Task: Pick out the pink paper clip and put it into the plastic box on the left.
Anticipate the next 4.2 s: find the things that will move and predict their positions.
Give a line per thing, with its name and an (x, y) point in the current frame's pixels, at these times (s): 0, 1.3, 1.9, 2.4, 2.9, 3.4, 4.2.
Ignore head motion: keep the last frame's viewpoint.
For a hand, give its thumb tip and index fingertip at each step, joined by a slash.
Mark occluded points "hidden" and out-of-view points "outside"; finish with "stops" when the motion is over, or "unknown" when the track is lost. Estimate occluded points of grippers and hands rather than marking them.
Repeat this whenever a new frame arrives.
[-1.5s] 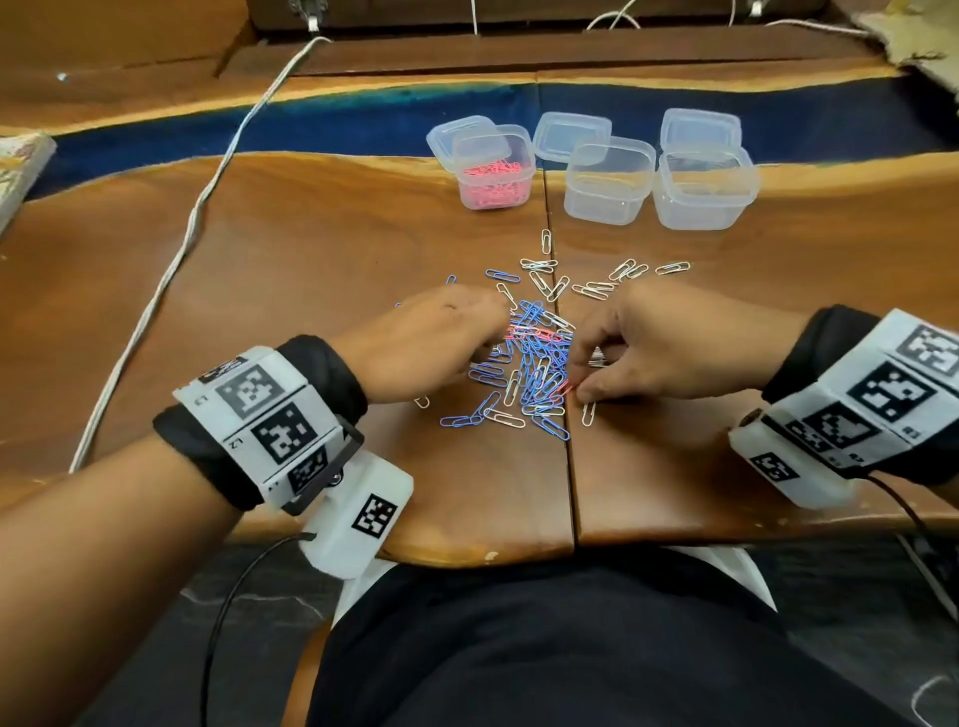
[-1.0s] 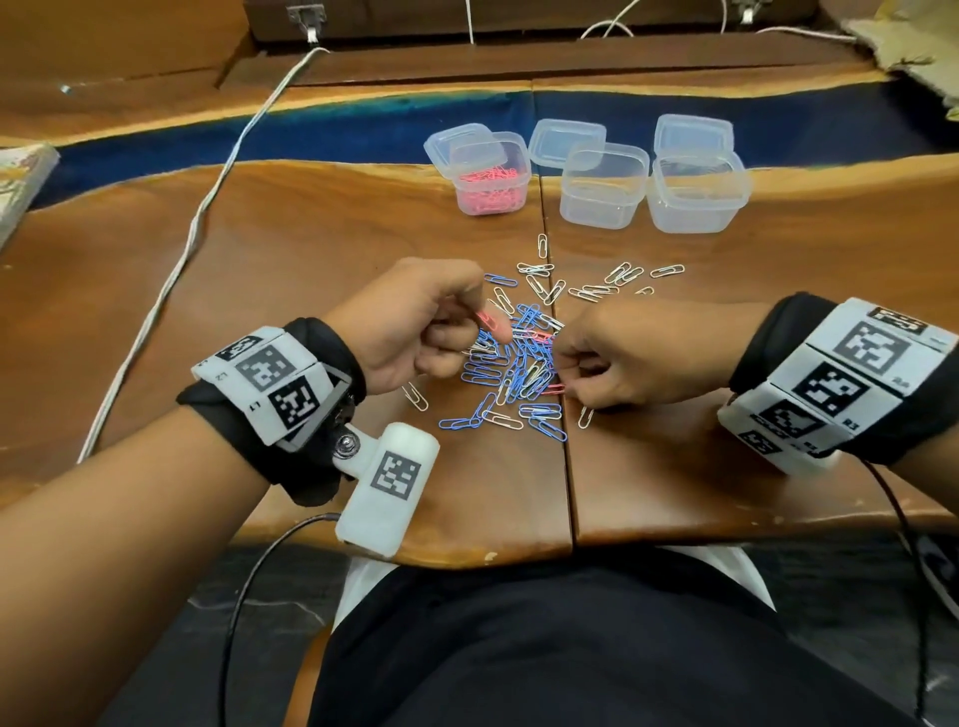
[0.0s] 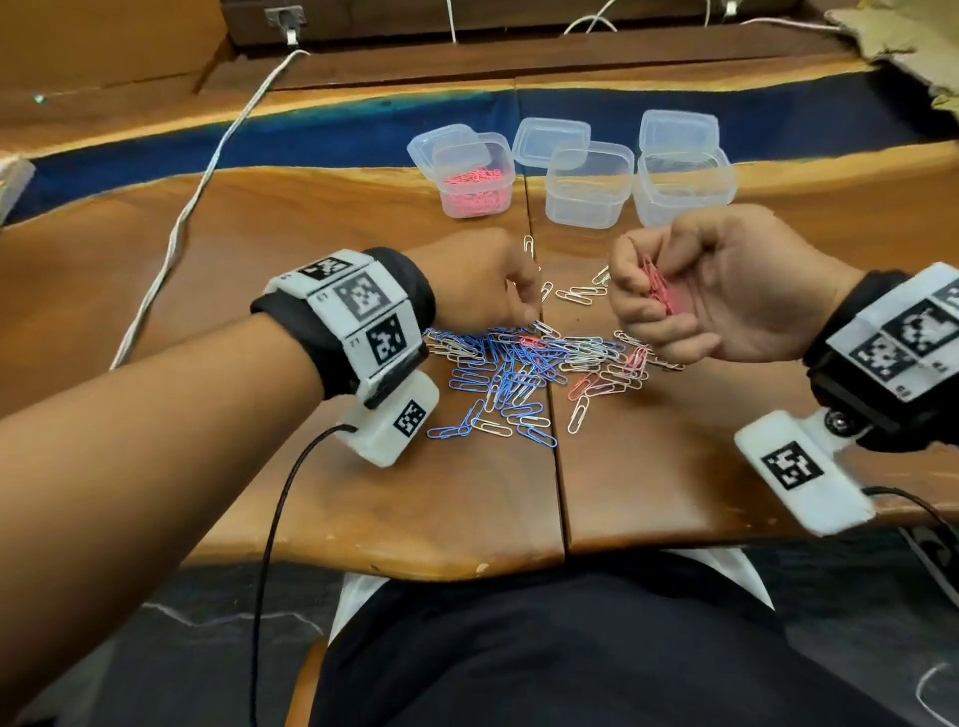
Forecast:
bunch of pink paper clips: (658, 285) (650, 312) hidden hidden hidden hidden (692, 316)
left hand: (537, 308)/(533, 319) (535, 283)/(500, 307) (548, 330)/(516, 331) (530, 341)/(523, 335) (534, 343)/(517, 339) (507, 323)/(505, 303) (541, 338)/(550, 337)
right hand: (668, 272)/(653, 284) (604, 304)/(631, 318) (568, 358)/(595, 372) (588, 385)/(589, 385) (575, 376)/(579, 377) (590, 389)/(598, 387) (646, 319)/(656, 331)

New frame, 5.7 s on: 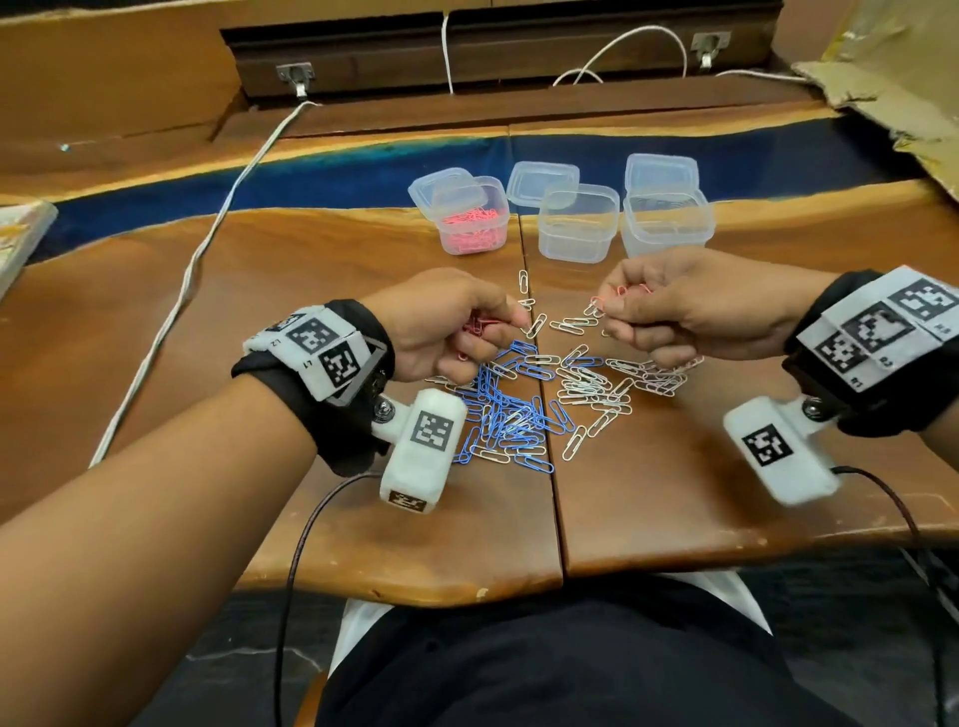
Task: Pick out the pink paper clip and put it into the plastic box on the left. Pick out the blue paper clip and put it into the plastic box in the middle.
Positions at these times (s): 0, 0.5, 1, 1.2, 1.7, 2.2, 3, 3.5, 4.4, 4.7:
bunch of pink paper clips: (632, 291) (509, 173) (470, 220) stops
bunch of pink paper clips: (478, 324) (418, 268) (444, 171) (470, 218) (470, 218) (470, 218) hidden hidden hidden hidden
bunch of blue paper clips: hidden hidden hidden hidden hidden hidden (438, 313) hidden hidden (387, 321)
left hand: (509, 316)/(522, 323) (449, 203)/(427, 215) (459, 169)/(461, 182) (468, 181)/(466, 193) (448, 330)/(465, 315) (468, 357)/(467, 344) (426, 324)/(435, 300) (433, 345)/(401, 341) (397, 364)/(386, 363) (387, 348)/(407, 330)
right hand: (605, 310)/(601, 315) (462, 127)/(476, 168) (462, 107)/(483, 148) (494, 124)/(501, 155) (539, 299)/(540, 303) (512, 352)/(518, 345) (521, 342)/(504, 321) (476, 340)/(507, 329) (503, 341)/(510, 343) (519, 317)/(486, 329)

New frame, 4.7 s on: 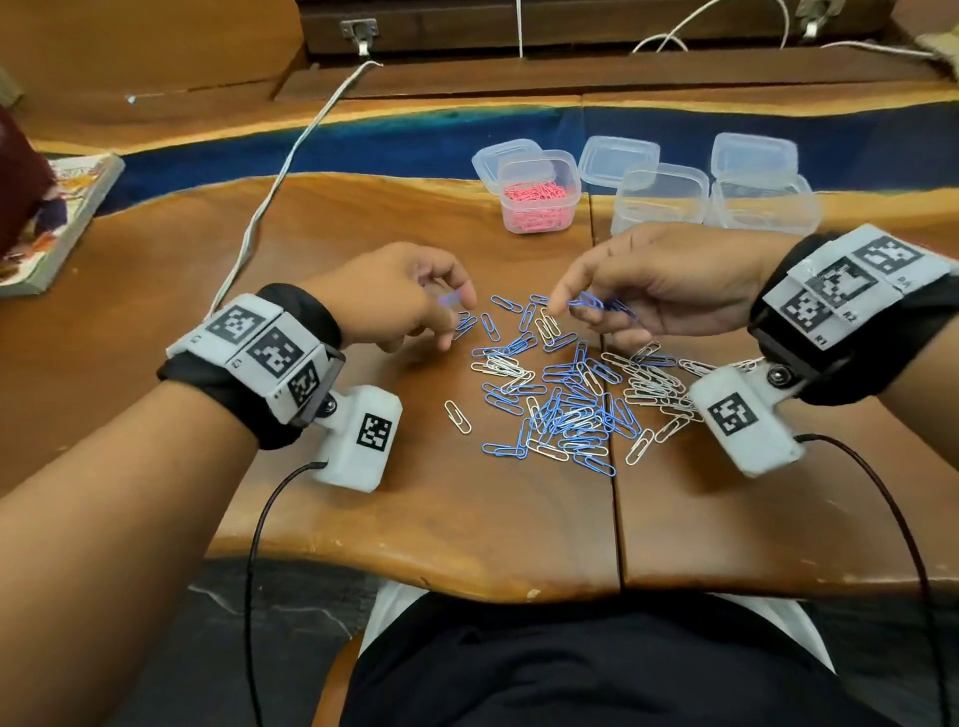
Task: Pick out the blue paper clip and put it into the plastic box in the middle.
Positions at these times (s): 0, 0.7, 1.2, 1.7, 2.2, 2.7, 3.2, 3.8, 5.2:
bunch of blue paper clips: (448, 298) (422, 293) (426, 293) (431, 292) (428, 283) (424, 274) (421, 264) (615, 123) (654, 213)
bunch of blue paper clips: (602, 306) hidden hidden (598, 302) (585, 275) (573, 247) (561, 220) (677, 172) (654, 213)
left hand: (446, 326)/(468, 309) (448, 261)/(433, 294) (470, 330)/(454, 329) (455, 279)/(458, 277) (484, 231)/(437, 269) (447, 331)/(432, 331) (446, 251)/(438, 245) (636, 115)/(642, 120) (485, 340)/(476, 334)
right hand: (591, 304)/(555, 315) (549, 385)/(569, 359) (556, 365)/(578, 366) (568, 303)/(544, 294) (508, 262)/(544, 293) (495, 312)/(523, 305) (547, 194)/(538, 203) (651, 112)/(655, 151) (528, 303)/(547, 286)

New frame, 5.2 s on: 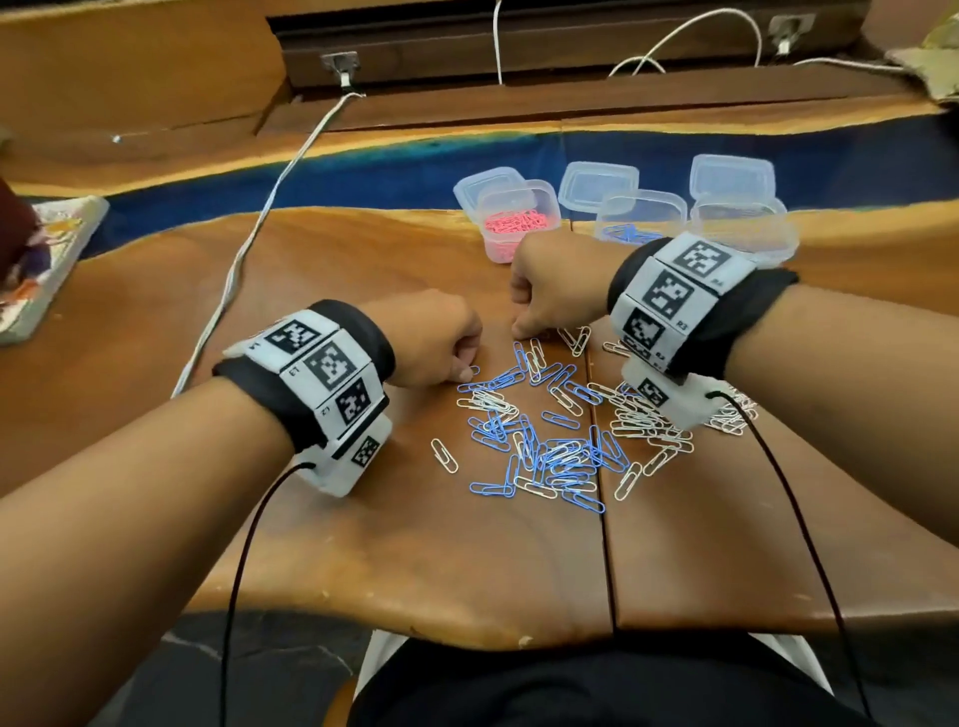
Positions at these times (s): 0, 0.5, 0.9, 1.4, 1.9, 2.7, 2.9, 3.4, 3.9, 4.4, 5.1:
bunch of blue paper clips: hidden hidden hidden hidden (596, 337) (641, 335) (653, 334) (684, 333) (661, 365) (627, 366) (584, 368)
left hand: (470, 373)/(461, 369) (467, 348)/(482, 348) (520, 378)/(493, 371) (501, 369)/(489, 374) (473, 340)/(497, 344) (508, 319)/(511, 319) (515, 347)/(513, 331) (517, 354)/(511, 354) (483, 342)/(479, 340) (474, 313)/(466, 322) (507, 362)/(493, 364)
right hand: (513, 335)/(530, 318) (526, 307)/(540, 311) (578, 317)/(562, 336) (547, 374)/(552, 363) (579, 326)/(574, 327) (644, 399)/(651, 391) (654, 397)/(663, 398) (680, 333)/(682, 318) (637, 365)/(597, 342) (564, 382)/(580, 380) (586, 358)/(585, 366)

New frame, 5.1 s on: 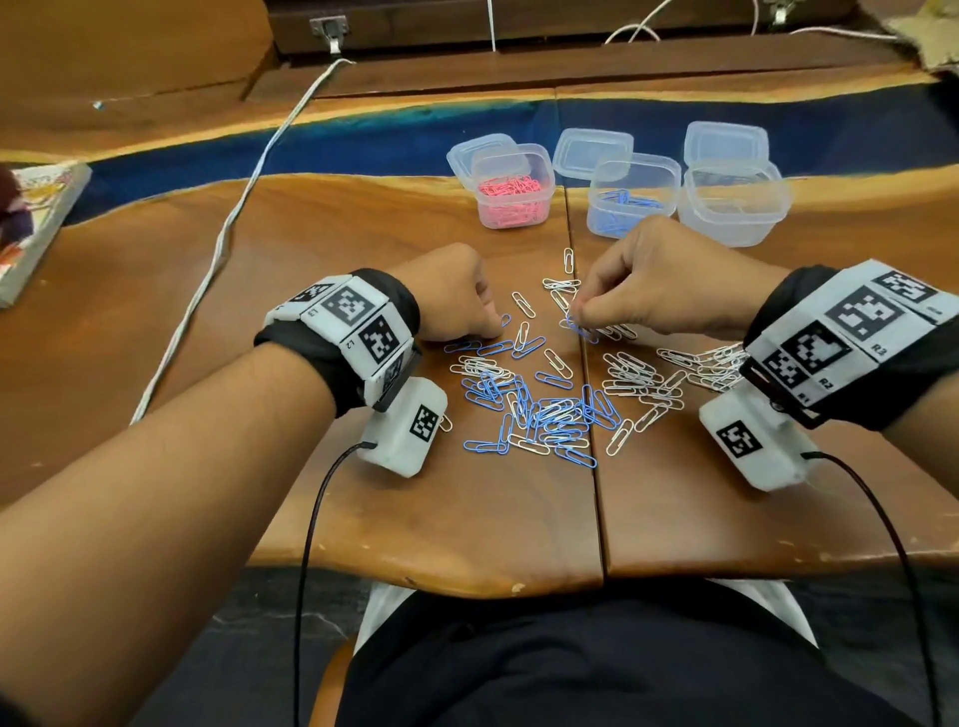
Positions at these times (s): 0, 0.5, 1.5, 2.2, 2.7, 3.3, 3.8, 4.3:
bunch of blue paper clips: (577, 327) (629, 300) hidden (620, 326) hidden hidden (592, 316) (643, 252)
bunch of blue paper clips: hidden hidden hidden hidden hidden (441, 327) (470, 328) (497, 329)
left hand: (500, 325)/(486, 326) (442, 291)/(443, 280) (466, 340)/(450, 348) (453, 342)/(447, 343) (456, 340)/(444, 350) (471, 302)/(462, 317) (530, 406)/(527, 382) (532, 352)/(521, 355)
right hand: (579, 317)/(578, 325) (595, 287)/(601, 294) (582, 347)/(614, 365) (622, 331)/(576, 332) (589, 294)/(644, 311) (518, 398)/(511, 379) (561, 344)/(582, 351) (646, 242)/(664, 228)

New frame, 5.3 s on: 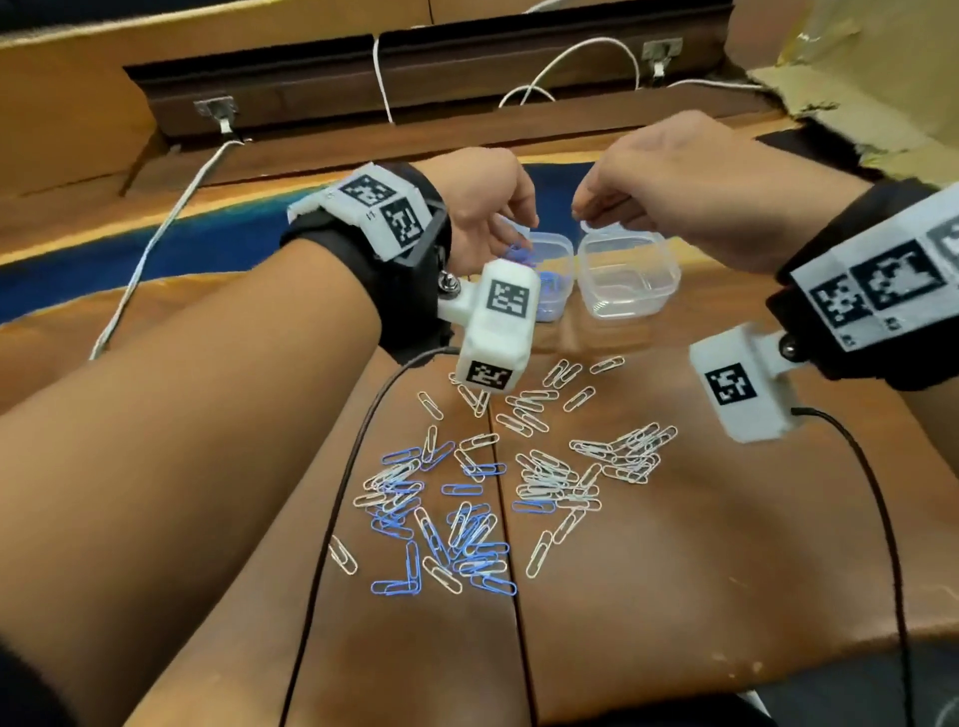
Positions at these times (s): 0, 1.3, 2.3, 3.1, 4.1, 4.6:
bunch of blue paper clips: (517, 244) (523, 301) stops
left hand: (528, 225)/(532, 234) (462, 456)/(470, 444) (453, 488)/(441, 490) (355, 441)/(350, 439) (290, 442)/(283, 427) (371, 508)/(361, 494)
right hand: (589, 182)/(569, 209) (529, 504)/(530, 512) (494, 472)/(496, 479) (424, 476)/(427, 462) (455, 472)/(465, 481) (447, 486)/(449, 479)

